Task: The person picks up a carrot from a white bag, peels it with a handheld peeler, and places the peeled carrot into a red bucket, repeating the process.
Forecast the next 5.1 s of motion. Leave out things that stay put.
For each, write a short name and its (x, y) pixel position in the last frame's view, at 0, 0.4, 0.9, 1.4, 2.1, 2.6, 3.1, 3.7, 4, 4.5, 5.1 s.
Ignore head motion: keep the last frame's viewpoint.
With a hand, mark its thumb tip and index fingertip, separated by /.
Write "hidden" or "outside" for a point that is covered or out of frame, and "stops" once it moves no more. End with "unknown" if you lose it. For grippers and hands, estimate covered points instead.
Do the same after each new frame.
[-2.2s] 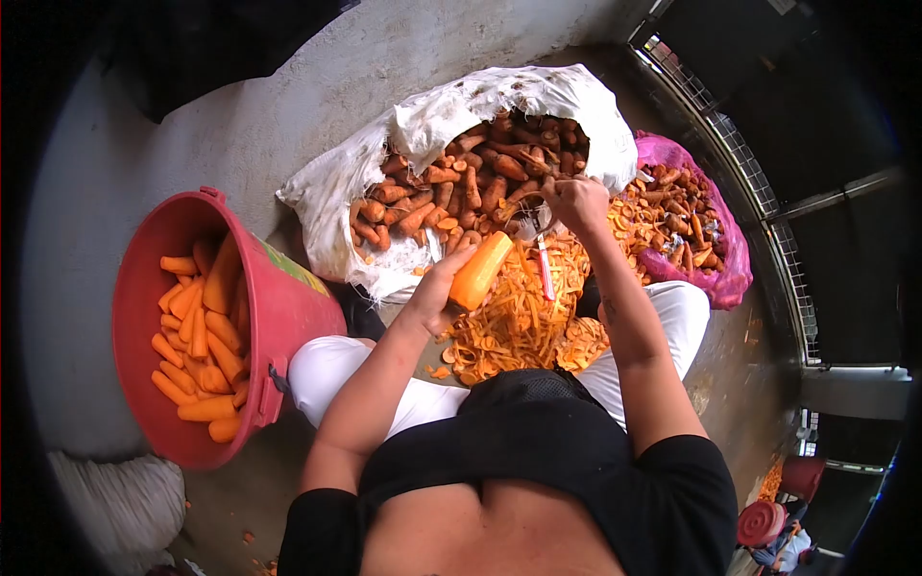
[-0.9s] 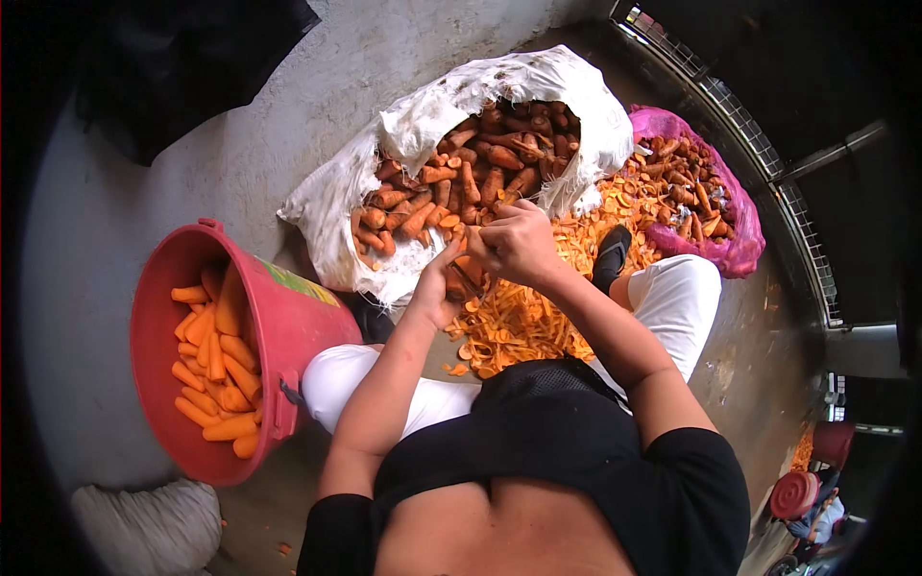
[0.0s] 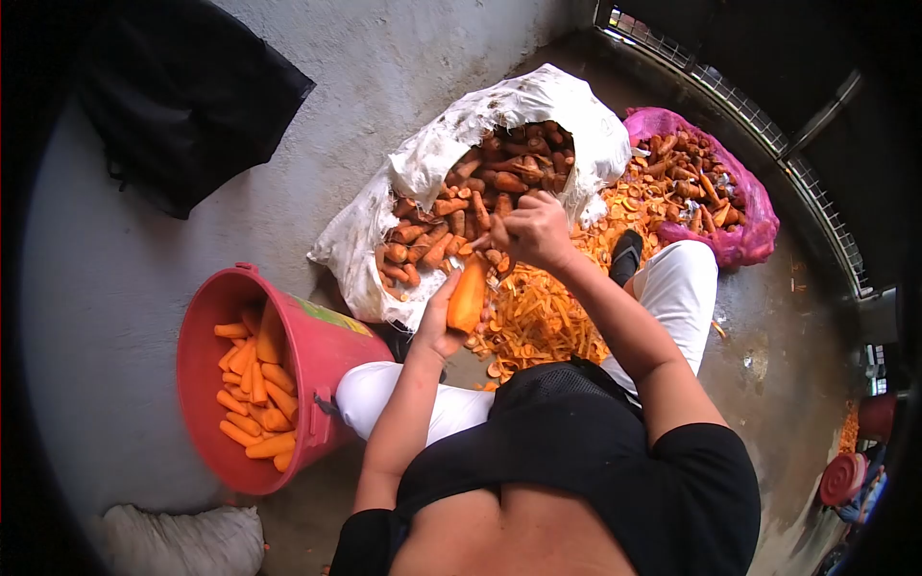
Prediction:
thick carrot: (467, 294) (457, 310) (454, 310) (452, 295) (477, 286) (507, 276) (491, 283) (478, 261) (475, 257) (447, 266) (436, 261)
handheld Y-shaped peeler: (481, 245) (510, 250) (539, 215) (519, 242) (513, 239) (535, 231) (531, 228) (555, 267) (557, 266) (518, 259) (496, 278)
red utility knife: (565, 276) (565, 276) (565, 276) hidden hidden hidden hidden (562, 250) (563, 255) (488, 248) (454, 267)
left hand: (453, 268)/(482, 274) (446, 289)/(477, 286) (432, 289)/(464, 284) (439, 279)/(446, 273) (432, 274)/(457, 269) (487, 285)/(493, 263) (467, 253)/(506, 269) (493, 270)/(477, 251) (482, 268)/(471, 240) (452, 278)/(435, 262) (421, 278)/(420, 265)
right hand: (497, 216)/(518, 239) (513, 218)/(522, 234) (549, 179)/(555, 208) (531, 222)/(521, 253) (505, 247)/(495, 261) (529, 237)/(519, 244) (527, 232)/(516, 231) (562, 274)/(571, 268) (558, 272)/(570, 272) (499, 258)/(500, 253) (481, 280)/(480, 276)

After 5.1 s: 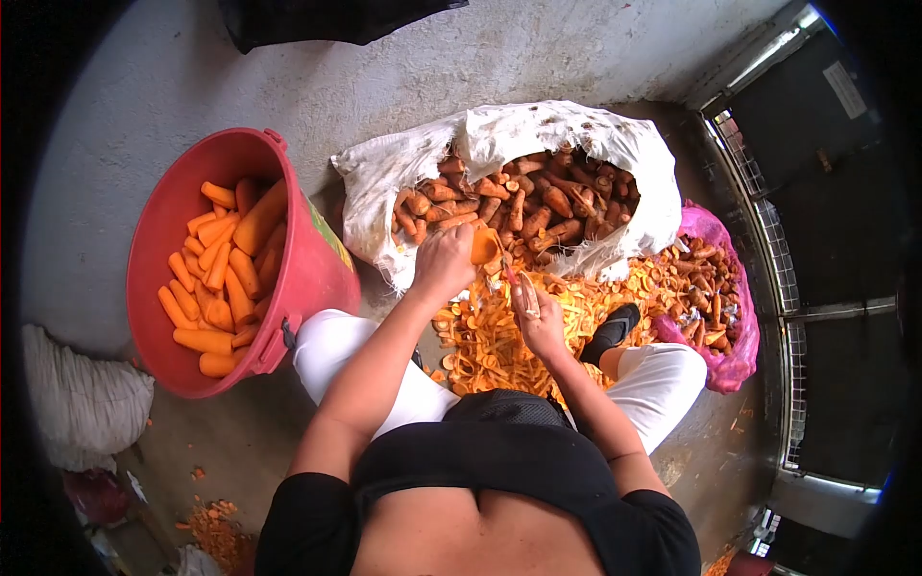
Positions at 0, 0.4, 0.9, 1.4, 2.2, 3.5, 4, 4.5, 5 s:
thick carrot: (480, 248) (482, 249) (482, 254) (481, 258) (479, 284) (485, 286) stops
handheld Y-shaped peeler: (527, 297) (527, 297) (526, 295) (524, 296) (562, 311) (533, 328) (582, 307) (534, 344) (529, 335)
red utility knife: (510, 272) (510, 271) (510, 271) (506, 277) (555, 297) (512, 302) (572, 286) (510, 315) (507, 307)
left hand: (455, 255)/(462, 242) (459, 255)/(466, 242) (461, 264)/(466, 246) (462, 267)/(465, 252) (490, 309)/(493, 286) (487, 307)/(496, 285) (490, 324)/(495, 307) (493, 320)/(505, 298) (481, 323)/(495, 320)
right hand: (515, 292)/(512, 285) (516, 291)/(516, 290) (512, 290)/(514, 301) (510, 289)/(519, 315) (555, 305)/(553, 328) (522, 320)/(524, 310) (575, 300)/(572, 291) (525, 340)/(530, 328) (523, 326)/(535, 319)

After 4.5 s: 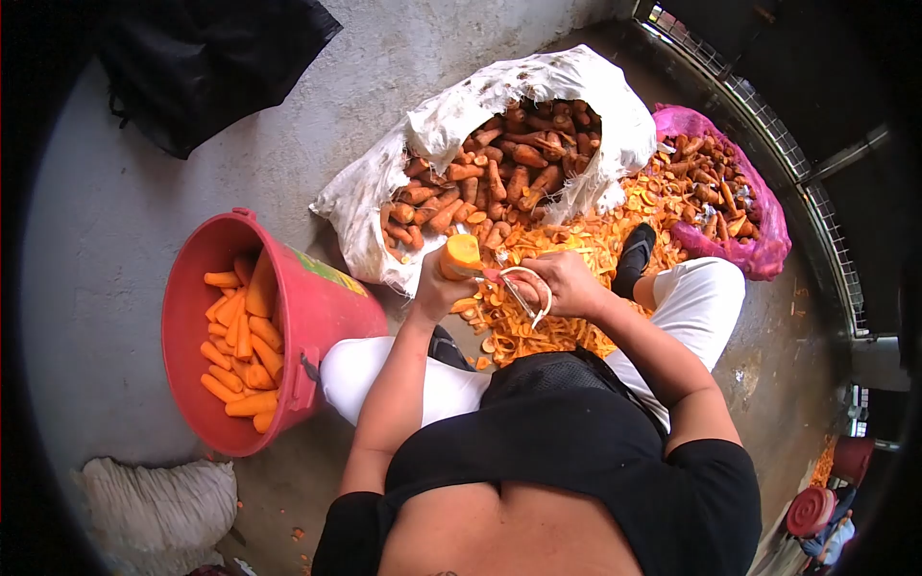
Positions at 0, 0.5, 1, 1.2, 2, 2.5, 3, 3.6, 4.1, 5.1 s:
thick carrot: (460, 259) (456, 260) (460, 267) (464, 269) (474, 261) (467, 263) (464, 264) (455, 279) (452, 261) (429, 278)
handheld Y-shaped peeler: (526, 292) (517, 285) (520, 274) (524, 275) (537, 286) (524, 283) (535, 283) (569, 238) (581, 234) (571, 252)
red utility knife: (491, 274) (483, 266) (495, 259) (501, 262) (513, 260) (494, 264) (512, 261) (567, 238) (574, 246) (569, 270)
left hand: (478, 284)/(481, 259) (465, 290)/(479, 283) (465, 294)/(483, 275) (468, 297)/(483, 283) (493, 284)/(495, 265) (484, 288)/(487, 268) (479, 288)/(483, 271) (469, 274)/(479, 272) (425, 233)/(462, 237) (415, 259)/(455, 254)
right hand: (513, 290)/(518, 278) (506, 278)/(518, 268) (511, 271)/(513, 257) (516, 271)/(524, 259) (526, 281)/(529, 270) (511, 280)/(513, 266) (521, 281)/(522, 268) (563, 236)/(575, 249) (573, 231)/(570, 248) (563, 245)/(565, 265)

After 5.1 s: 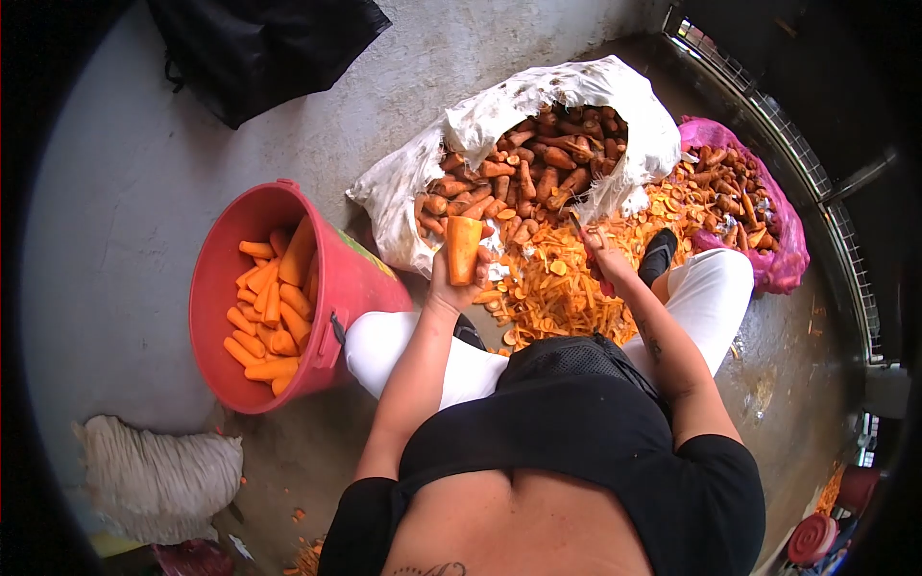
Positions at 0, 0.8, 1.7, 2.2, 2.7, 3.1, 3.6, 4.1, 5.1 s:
thick carrot: (477, 207) (477, 207) (477, 207) (477, 207) (477, 207) (477, 202) (465, 190) (446, 171) (467, 153)
handheld Y-shaped peeler: (594, 240) (593, 243) (571, 267) (556, 257) (503, 232) (462, 226) (465, 212) (487, 161) (576, 260)
red utility knife: (591, 249) (588, 249) (559, 253) (546, 237) (542, 236) (542, 236) (542, 236) hidden hidden
left hand: (449, 232)/(487, 230) (213, 238)/(189, 221) (435, 209)/(429, 202) (452, 212)/(442, 213) (466, 223)/(459, 223) (456, 219)/(448, 215) (445, 210)/(435, 206) (420, 150)/(448, 162) (480, 159)/(462, 153)
right hand: (586, 233)/(588, 253) (587, 240)/(590, 259) (563, 275)/(583, 277) (559, 255)/(571, 254) (505, 233)/(503, 227) (464, 235)/(463, 219) (473, 218)/(469, 201) (474, 167)/(475, 161) (574, 266)/(579, 256)

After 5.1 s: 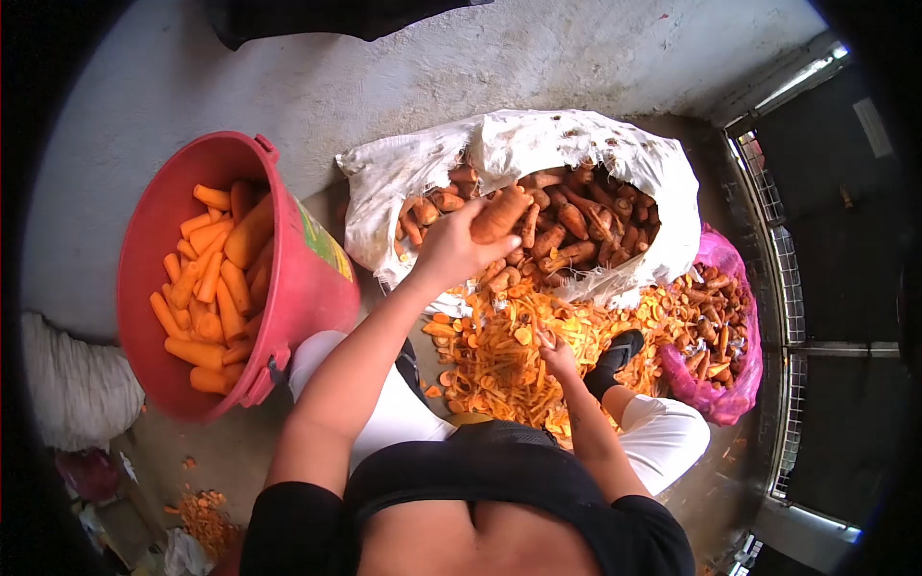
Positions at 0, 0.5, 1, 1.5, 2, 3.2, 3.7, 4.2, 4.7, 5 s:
thick carrot: (498, 216) (495, 290) (491, 287) (493, 281) (504, 285) (486, 312) (493, 315) (490, 348) (493, 325) (477, 281)
handheld Y-shaped peeler: (546, 340) (574, 377) (578, 361) (566, 359) (555, 357) (574, 362) (576, 366) (578, 371) (578, 380) (590, 362)
red utility knife: hidden (571, 344) (564, 341) (545, 355) (543, 332) (572, 357) (570, 350) (569, 345) (570, 352) (582, 342)
left hand: (515, 243)/(494, 215) (509, 306)/(508, 271) (488, 306)/(475, 278) (482, 308)/(470, 280) (491, 303)/(488, 268) (506, 342)/(502, 307) (495, 322)/(496, 298) (505, 347)/(506, 326) (514, 336)/(505, 300) (468, 241)/(492, 257)
right hand: (541, 347)/(550, 336) (555, 359)/(567, 349) (586, 331)/(549, 363) (565, 343)/(542, 377) (544, 346)/(547, 325) (568, 357)/(570, 370) (570, 351)/(564, 347) (567, 355)/(552, 356) (566, 360)/(555, 365) (581, 350)/(563, 358)

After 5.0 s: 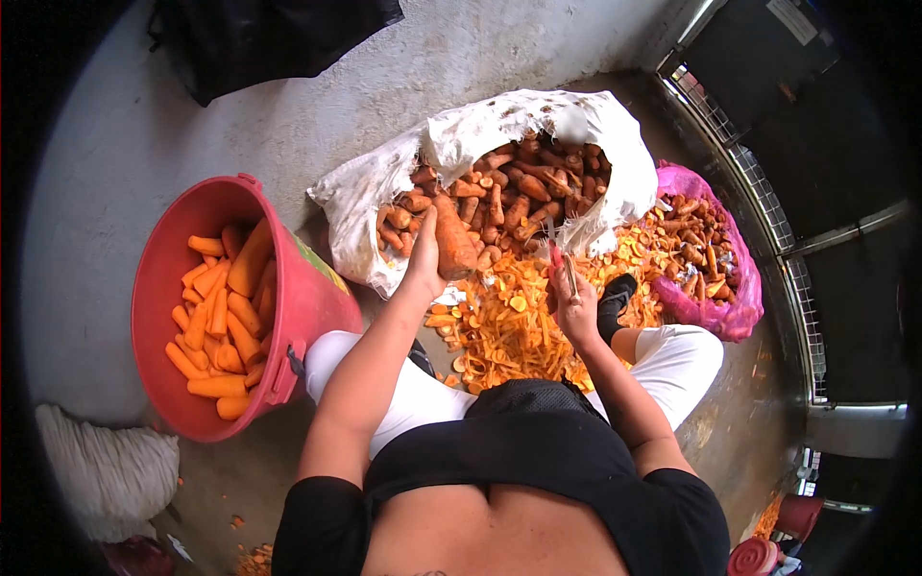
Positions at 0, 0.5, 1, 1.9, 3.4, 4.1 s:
thick carrot: (452, 239) (454, 242) (476, 249) (525, 299) (537, 307) (521, 278)
handheld Y-shaped peeler: (571, 278) (541, 303) (557, 247) (541, 289) (546, 304) (571, 228)
red utility knife: (556, 259) (538, 300) (555, 311) stops
left hand: (433, 204)/(460, 217) (435, 210)/(466, 222) (463, 216)/(477, 225) (523, 258)/(538, 269) (535, 265)/(553, 273) (516, 253)/(532, 264)
right hand: (558, 268)/(547, 284) (541, 311)/(552, 313) (569, 253)/(557, 247) (547, 251)/(566, 267) (555, 259)/(567, 274) (584, 225)/(583, 234)

